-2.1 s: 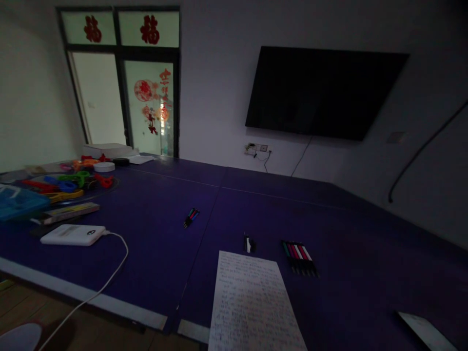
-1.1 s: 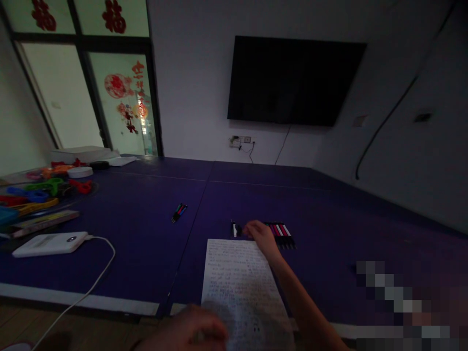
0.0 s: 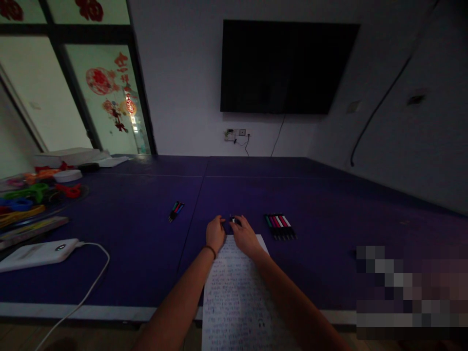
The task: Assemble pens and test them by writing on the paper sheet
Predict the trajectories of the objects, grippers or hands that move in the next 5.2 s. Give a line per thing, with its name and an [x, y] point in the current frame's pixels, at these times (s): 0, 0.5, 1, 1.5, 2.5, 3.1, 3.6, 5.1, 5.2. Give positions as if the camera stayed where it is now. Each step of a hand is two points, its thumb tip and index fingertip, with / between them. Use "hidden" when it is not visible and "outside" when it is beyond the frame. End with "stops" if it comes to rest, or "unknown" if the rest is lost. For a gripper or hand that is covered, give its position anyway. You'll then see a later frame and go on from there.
white pen barrel with black clicker: [233, 220] [234, 221] [234, 220] [230, 221] [232, 222] [232, 222] [230, 221] [217, 216] [217, 216]
left hand: [221, 225]/[223, 217] [221, 226]/[225, 220] [225, 227]/[227, 224] [223, 228]/[219, 225] [221, 219]/[221, 221] [227, 223]/[226, 223] [230, 221]/[233, 226] [219, 220]/[218, 217] [219, 219]/[217, 217]
right hand: [236, 232]/[228, 224] [237, 232]/[227, 224] [237, 232]/[228, 224] [238, 232]/[229, 224] [234, 229]/[229, 225] [235, 226]/[236, 223] [235, 226]/[236, 224] [237, 234]/[234, 234] [237, 232]/[234, 232]

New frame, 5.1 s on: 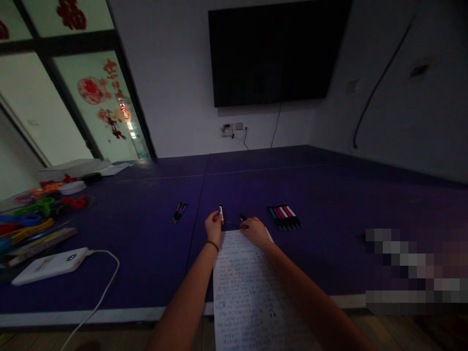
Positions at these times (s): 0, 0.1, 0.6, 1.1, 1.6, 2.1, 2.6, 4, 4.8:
white pen barrel with black clicker: [221, 213] [221, 212] [222, 214] [223, 215] [224, 214] [228, 214] [230, 216] [221, 212] [218, 216]
left hand: [222, 217]/[221, 214] [222, 215]/[221, 214] [225, 216]/[224, 216] [226, 216]/[224, 216] [227, 217]/[225, 216] [231, 217]/[229, 216] [234, 218]/[232, 217] [220, 215]/[220, 214] [219, 216]/[218, 215]
right hand: [242, 229]/[239, 229] [242, 227]/[239, 227] [242, 224]/[238, 220] [243, 225]/[238, 227] [248, 215]/[243, 213] [243, 218]/[241, 217] [241, 219]/[239, 218] stops

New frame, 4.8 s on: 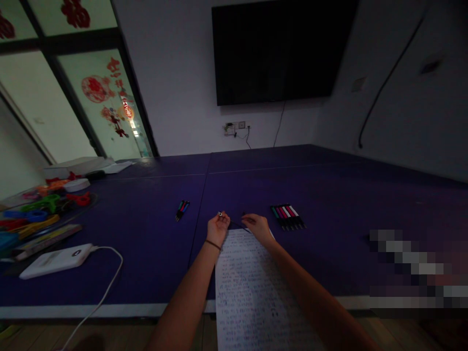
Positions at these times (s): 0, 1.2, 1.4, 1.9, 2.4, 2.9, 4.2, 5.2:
thin pen ink refill: [247, 230] hidden hidden hidden hidden hidden hidden [245, 218]
left hand: [221, 215]/[220, 213] [223, 214]/[221, 213] [225, 215]/[223, 215] [231, 217]/[229, 215] [231, 216]/[231, 215] [224, 215]/[224, 214] [218, 215]/[217, 214] [220, 215]/[221, 215]
right hand: [243, 221]/[240, 219] [245, 221]/[240, 221] [246, 220]/[241, 220] [247, 219]/[242, 219] [246, 218]/[242, 219] [252, 212]/[247, 212] [238, 230]/[233, 229] [245, 218]/[239, 216]

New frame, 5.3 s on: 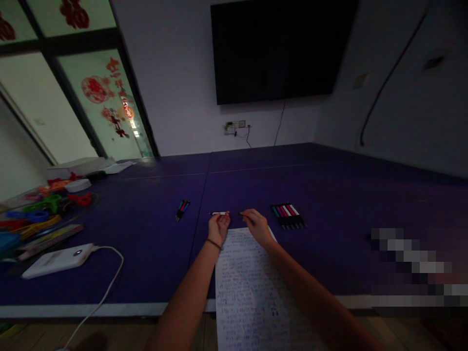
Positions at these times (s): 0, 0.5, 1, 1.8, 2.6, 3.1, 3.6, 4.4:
white pen barrel with black clicker: [220, 214] [228, 214] [230, 214] [227, 213] [226, 213] [226, 212] [228, 213] [218, 212]
thin pen ink refill: [246, 217] [245, 219] [242, 218] [240, 214] [240, 215] [240, 215] [241, 215] [233, 209]
left hand: [221, 214]/[222, 214] [231, 213]/[230, 214] [233, 213]/[232, 216] [228, 211]/[231, 213] [228, 210]/[231, 212] [227, 210]/[230, 211] [229, 211]/[232, 211] [218, 210]/[222, 211]
right hand: [245, 218]/[239, 216] [244, 219]/[239, 218] [244, 217]/[241, 217] [246, 214]/[246, 223] [245, 216]/[245, 221] [243, 217]/[243, 218] [245, 216]/[245, 226] [248, 218]/[247, 213]

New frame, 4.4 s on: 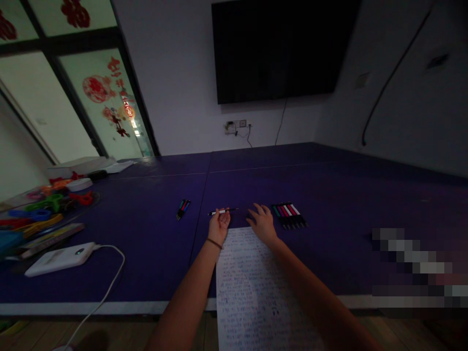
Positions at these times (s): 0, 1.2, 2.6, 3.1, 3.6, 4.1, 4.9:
white pen barrel with black clicker: [219, 212] [219, 212] [222, 212] [231, 214] [225, 213] stops
left hand: [218, 210]/[222, 211] [219, 210]/[222, 212] [223, 210]/[226, 212] [235, 214]/[236, 215] [228, 212]/[231, 212] stops

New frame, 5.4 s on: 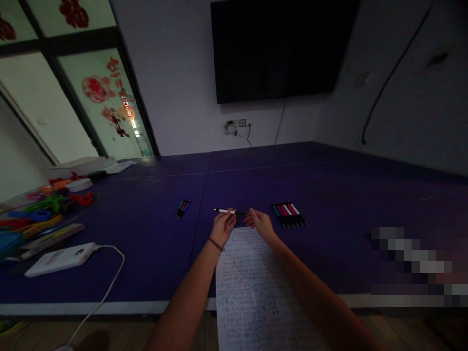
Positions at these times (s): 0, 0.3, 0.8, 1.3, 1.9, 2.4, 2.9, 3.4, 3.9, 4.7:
white pen barrel with black clicker: [227, 211] [226, 211] [226, 210] [227, 211] [226, 211] [227, 211] [233, 214] [235, 217] stops
black pen grip section: [242, 213] [242, 213] [240, 213] [242, 214] [240, 213] [240, 217] [240, 227] [237, 233] stops
right hand: [248, 211]/[246, 217] [248, 212]/[247, 218] [245, 215]/[245, 220] [247, 212]/[246, 221] [246, 214]/[245, 220] [243, 217]/[247, 226] [240, 226]/[233, 224] [249, 211]/[233, 220] [243, 217]/[234, 220] [249, 211]/[234, 219]

